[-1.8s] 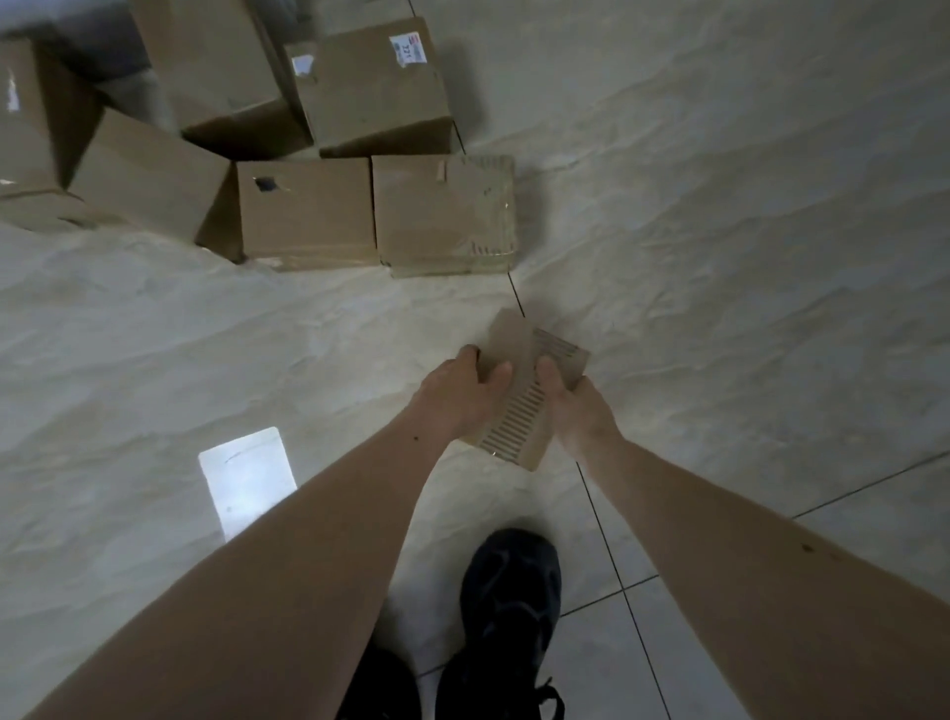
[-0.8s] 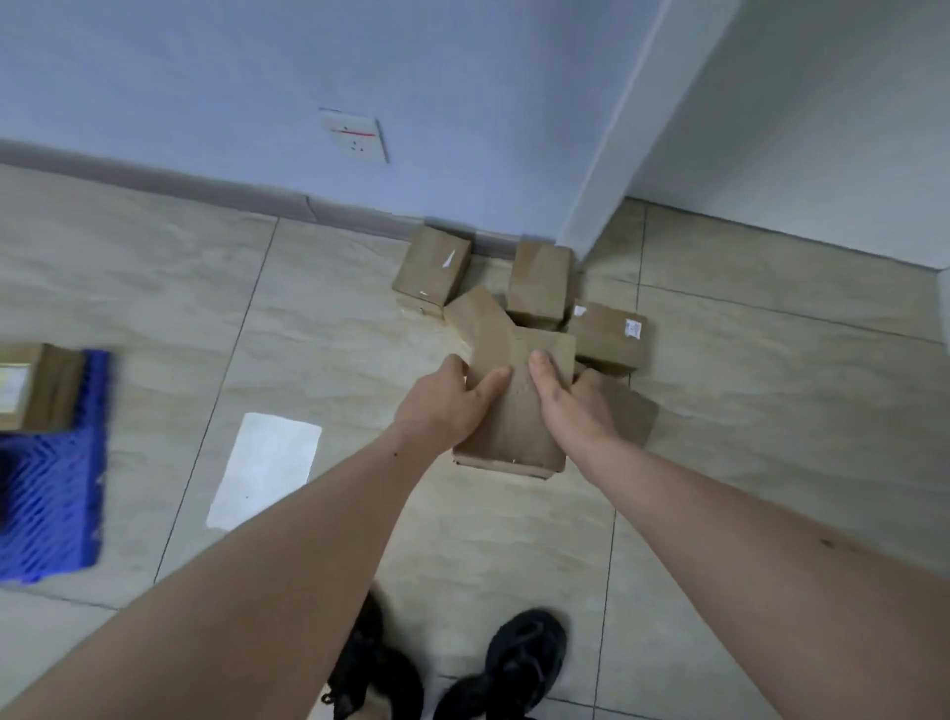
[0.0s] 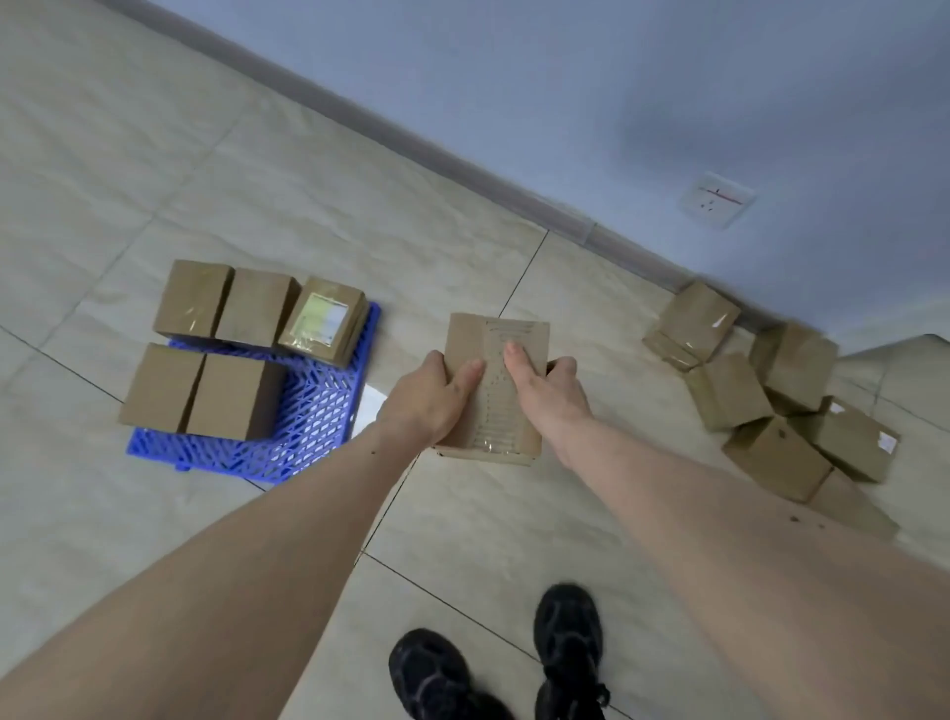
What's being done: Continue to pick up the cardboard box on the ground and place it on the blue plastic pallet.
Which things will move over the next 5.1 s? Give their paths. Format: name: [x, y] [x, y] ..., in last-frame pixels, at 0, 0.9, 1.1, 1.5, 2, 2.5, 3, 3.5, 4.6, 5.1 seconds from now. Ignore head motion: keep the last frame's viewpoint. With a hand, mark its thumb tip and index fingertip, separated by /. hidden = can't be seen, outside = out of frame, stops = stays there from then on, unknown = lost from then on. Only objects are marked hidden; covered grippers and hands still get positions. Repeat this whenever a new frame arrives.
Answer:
cardboard box with printed clear tape: [494, 387] [298, 386] [300, 406] [310, 406] [303, 404] stops
worn plain cardboard box: [852, 506] [852, 506] [852, 506] [852, 506] [852, 506] [852, 506] [852, 506] [852, 506] [848, 514] [806, 534]
left hand: [478, 357]/[451, 379] [254, 372]/[248, 378] [260, 392]/[238, 380] [269, 398]/[251, 373] [262, 392]/[247, 373] [279, 300]/[270, 277] [532, 353]/[517, 320] [810, 446]/[776, 411] [870, 510]/[834, 501] [838, 524]/[783, 529]
right hand: [511, 338]/[538, 371] [277, 356]/[315, 365] [284, 381]/[321, 391] [295, 387]/[329, 394] [304, 384]/[335, 397] [337, 338]/[374, 347] [593, 393]/[619, 404] [897, 511]/[904, 523] [917, 513]/[920, 518] [853, 514]/[855, 521]

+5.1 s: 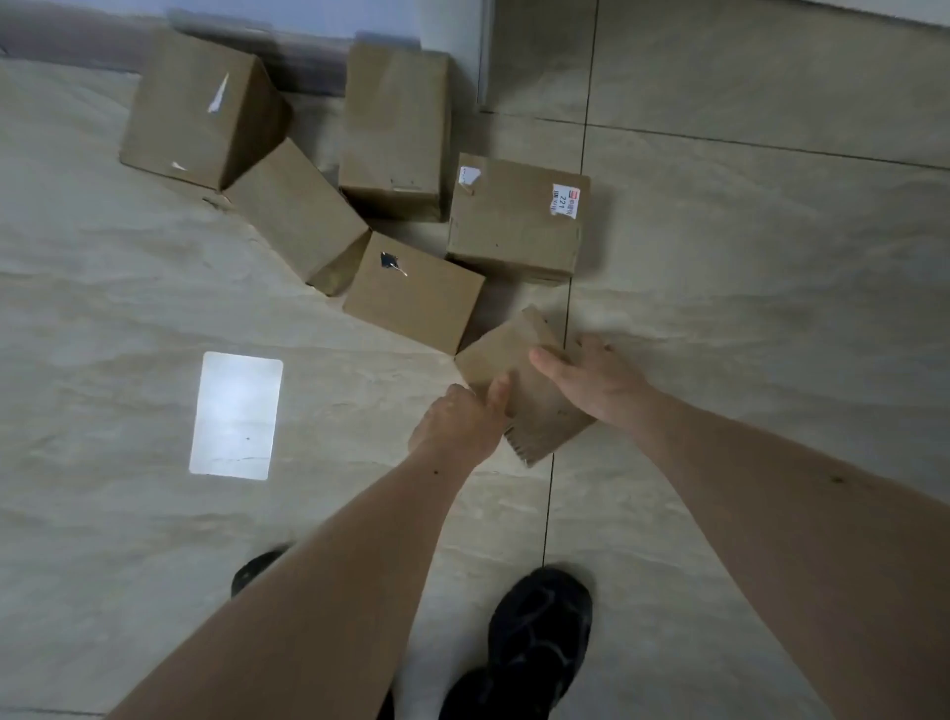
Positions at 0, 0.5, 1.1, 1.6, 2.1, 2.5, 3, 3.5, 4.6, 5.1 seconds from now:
worn plain cardboard box: [527, 386] [538, 408] [245, 280] outside outside outside outside outside outside outside
left hand: [505, 373]/[463, 404] [500, 380]/[474, 410] outside/[89, 264] unknown
right hand: [531, 345]/[576, 343] [532, 350]/[567, 384] outside/[273, 148] unknown

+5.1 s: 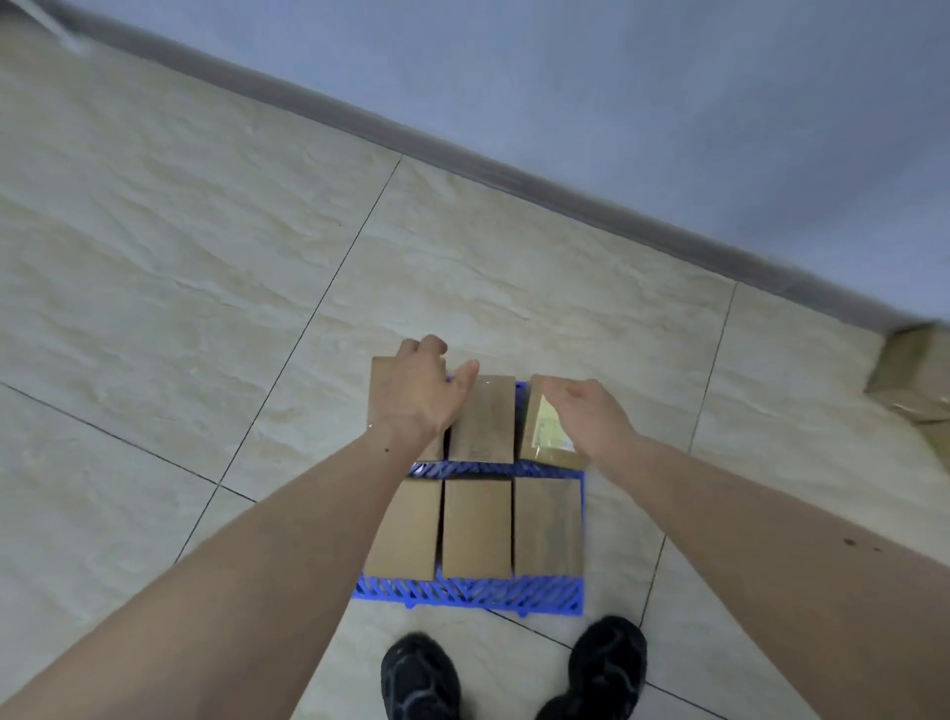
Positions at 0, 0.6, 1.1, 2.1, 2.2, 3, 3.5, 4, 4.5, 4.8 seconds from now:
cardboard box with white label scraps: [911, 370] [911, 370] [911, 370] [911, 370] [911, 370] outside outside outside [877, 469] [698, 505]
left hand: [471, 355]/[443, 342] [867, 433]/[799, 408] outside outside outside/[928, 342] outside/[921, 353] outside outside [897, 466]/[817, 477] [691, 500]/[639, 507]
right hand: [543, 376]/[552, 405] [922, 472]/[893, 492] outside outside outside outside outside outside [927, 445]/[897, 449] [730, 483]/[719, 480]

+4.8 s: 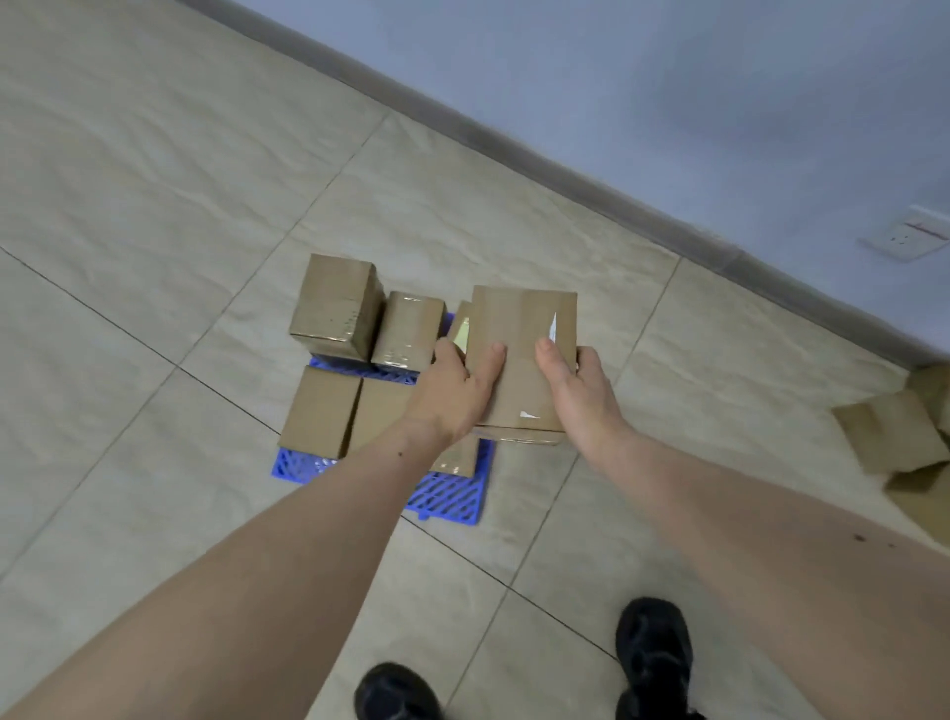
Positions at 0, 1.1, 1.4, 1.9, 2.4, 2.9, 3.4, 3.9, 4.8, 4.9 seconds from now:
cardboard box with white label scraps: [522, 362] [404, 304] [407, 315] stops
left hand: [500, 339]/[473, 359] [381, 293]/[355, 288] [383, 308]/[354, 286] [396, 280]/[374, 268] [620, 318]/[585, 304] outside/[894, 456] outside outside outside outside
right hand: [543, 338]/[553, 353] [411, 288]/[432, 299] [416, 304]/[441, 312] [446, 298]/[465, 313] [639, 346]/[641, 368] outside outside outside outside outside

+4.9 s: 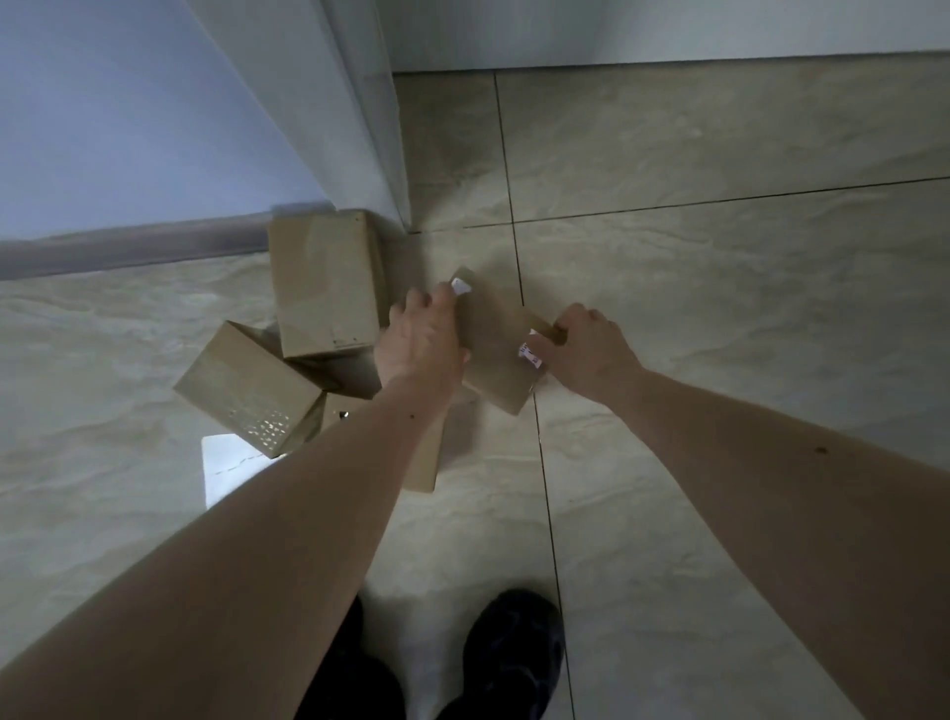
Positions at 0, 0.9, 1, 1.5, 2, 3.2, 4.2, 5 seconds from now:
cardboard box with two small white stickers: [494, 340] [514, 316] [515, 309] [328, 275] outside outside outside outside
left hand: [465, 346]/[447, 291] [492, 296]/[467, 322] [490, 285]/[461, 313] [164, 227]/[185, 315] unknown
right hand: [532, 338]/[560, 340] [525, 297]/[559, 315] [526, 281]/[566, 308] [258, 183]/[406, 246] unknown

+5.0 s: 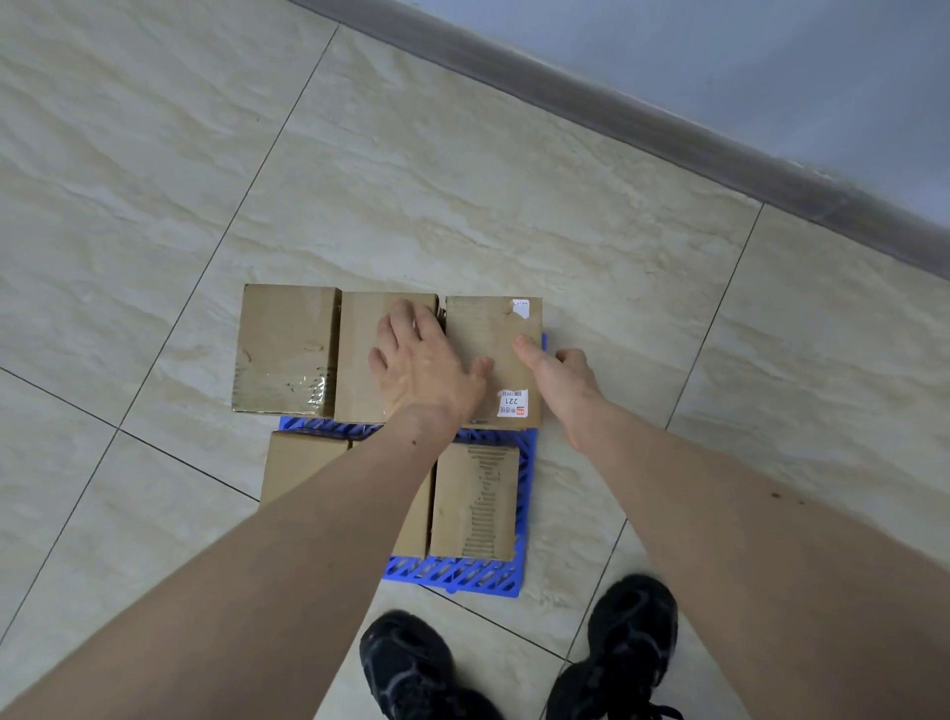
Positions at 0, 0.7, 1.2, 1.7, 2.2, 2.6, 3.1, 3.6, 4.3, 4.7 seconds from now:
cardboard box with two small white stickers: [493, 361] [474, 344] stops
left hand: [484, 351]/[413, 299] [831, 372]/[749, 328] outside outside outside outside outside outside outside outside
right hand: [521, 334]/[546, 355] [915, 446]/[908, 439] outside outside outside outside outside outside outside outside

